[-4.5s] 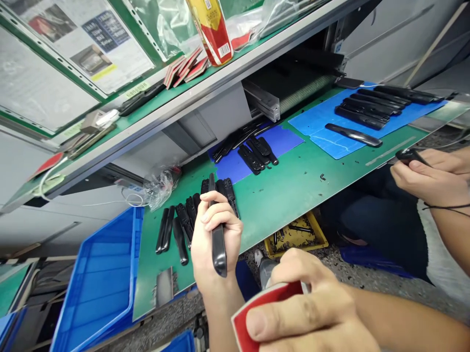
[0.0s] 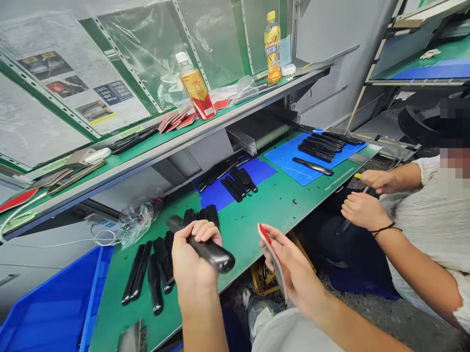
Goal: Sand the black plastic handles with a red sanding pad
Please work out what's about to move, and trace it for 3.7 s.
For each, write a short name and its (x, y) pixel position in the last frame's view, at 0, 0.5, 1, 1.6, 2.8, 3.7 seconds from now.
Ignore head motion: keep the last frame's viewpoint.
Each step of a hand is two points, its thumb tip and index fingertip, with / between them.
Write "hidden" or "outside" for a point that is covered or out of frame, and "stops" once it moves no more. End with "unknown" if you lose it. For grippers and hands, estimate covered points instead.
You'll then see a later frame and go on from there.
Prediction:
red sanding pad: (273, 260) (266, 215) (251, 245) (276, 260) hidden (255, 184)
black plastic handle: (201, 243) (194, 251) (203, 259) (200, 259) (216, 250) (246, 262)
left hand: (197, 225)/(190, 228) (191, 239)/(182, 250) (202, 229)/(187, 240) (197, 228)/(182, 243) (209, 221)/(209, 226) (238, 242)/(240, 236)
right hand: (275, 241)/(266, 226) (249, 228)/(262, 215) (242, 239)/(253, 222) (270, 263)/(261, 223) (260, 350)/outside (261, 188)/(249, 188)

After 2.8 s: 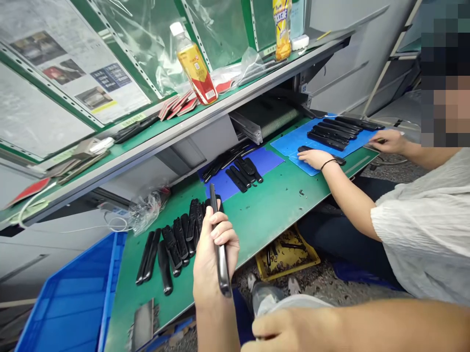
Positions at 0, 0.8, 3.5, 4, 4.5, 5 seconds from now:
red sanding pad: hidden (260, 172) (287, 176) (258, 222) (247, 276) (276, 240)
black plastic handle: (219, 240) (250, 251) hidden hidden (236, 234) (209, 226)
left hand: (211, 211)/(211, 215) (243, 231)/(245, 225) unknown
right hand: (264, 347)/(234, 345) (266, 176)/(254, 177) (280, 177)/(277, 164) (252, 257)/(245, 230) (287, 292)/(252, 276) (272, 223)/(269, 215)

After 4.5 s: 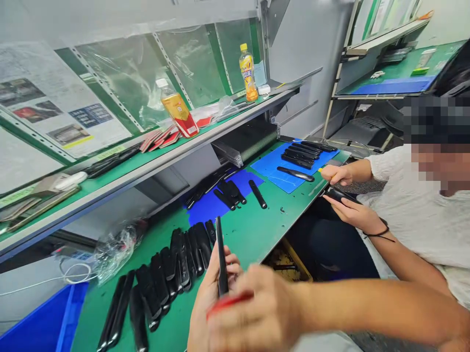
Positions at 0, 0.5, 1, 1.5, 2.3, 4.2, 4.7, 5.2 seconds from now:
red sanding pad: (229, 304) (259, 266) (263, 257) (251, 259) (226, 345) (274, 262) (313, 254) (315, 260)
black plastic handle: (222, 266) (197, 256) (210, 271) (201, 276) (199, 276) (217, 226) (218, 237) (218, 237)
left hand: (223, 252)/(221, 241) (178, 245)/(178, 245) (183, 253)/(184, 264) (185, 254)/(173, 267) (194, 247)/(176, 262) (221, 225)/(220, 217) (226, 200)/(221, 201) unknown
right hand: (263, 313)/(234, 304) (253, 250)/(251, 241) (251, 248)/(262, 237) (246, 250)/(251, 235) outside (287, 258)/(280, 246) (303, 244)/(297, 237) (286, 167)/(284, 161)

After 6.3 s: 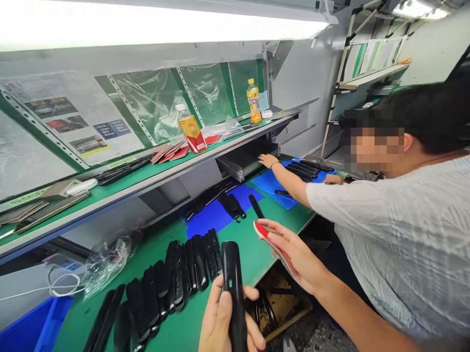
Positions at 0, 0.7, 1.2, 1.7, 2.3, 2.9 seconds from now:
red sanding pad: (273, 244) (250, 216) (258, 277) (255, 276) (252, 275) (259, 244)
black plastic handle: (234, 298) (232, 310) (230, 318) (200, 305) (219, 274) (209, 301)
right hand: (269, 236)/(260, 225) (248, 227)/(252, 206) (259, 293)/(243, 254) unknown

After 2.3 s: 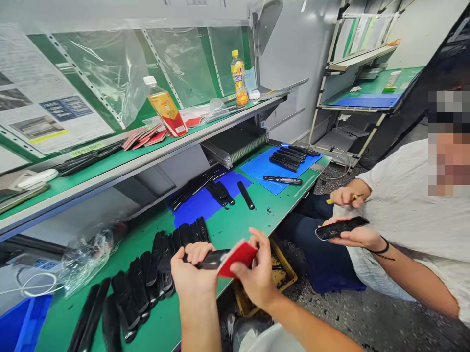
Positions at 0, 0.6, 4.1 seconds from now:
red sanding pad: (238, 258) (246, 228) (272, 223)
black plastic handle: (206, 259) (195, 286) (226, 235)
left hand: (192, 246)/(187, 260) (190, 244)/(179, 260) (220, 221)/(218, 217)
right hand: (234, 275)/(250, 242) (248, 225)/(244, 226) (272, 226)/(270, 224)

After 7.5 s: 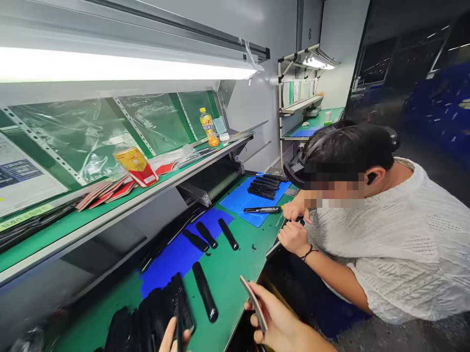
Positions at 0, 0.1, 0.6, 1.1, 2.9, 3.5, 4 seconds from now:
red sanding pad: (254, 304) (249, 310) (206, 281) (239, 305) (229, 334) outside outside
black plastic handle: hidden hidden (202, 351) outside outside outside outside
right hand: (250, 279)/(244, 291) (251, 300)/(242, 288) (215, 297)/(205, 284) (239, 284)/(226, 289) (221, 312)/(225, 306) outside/(236, 328) outside

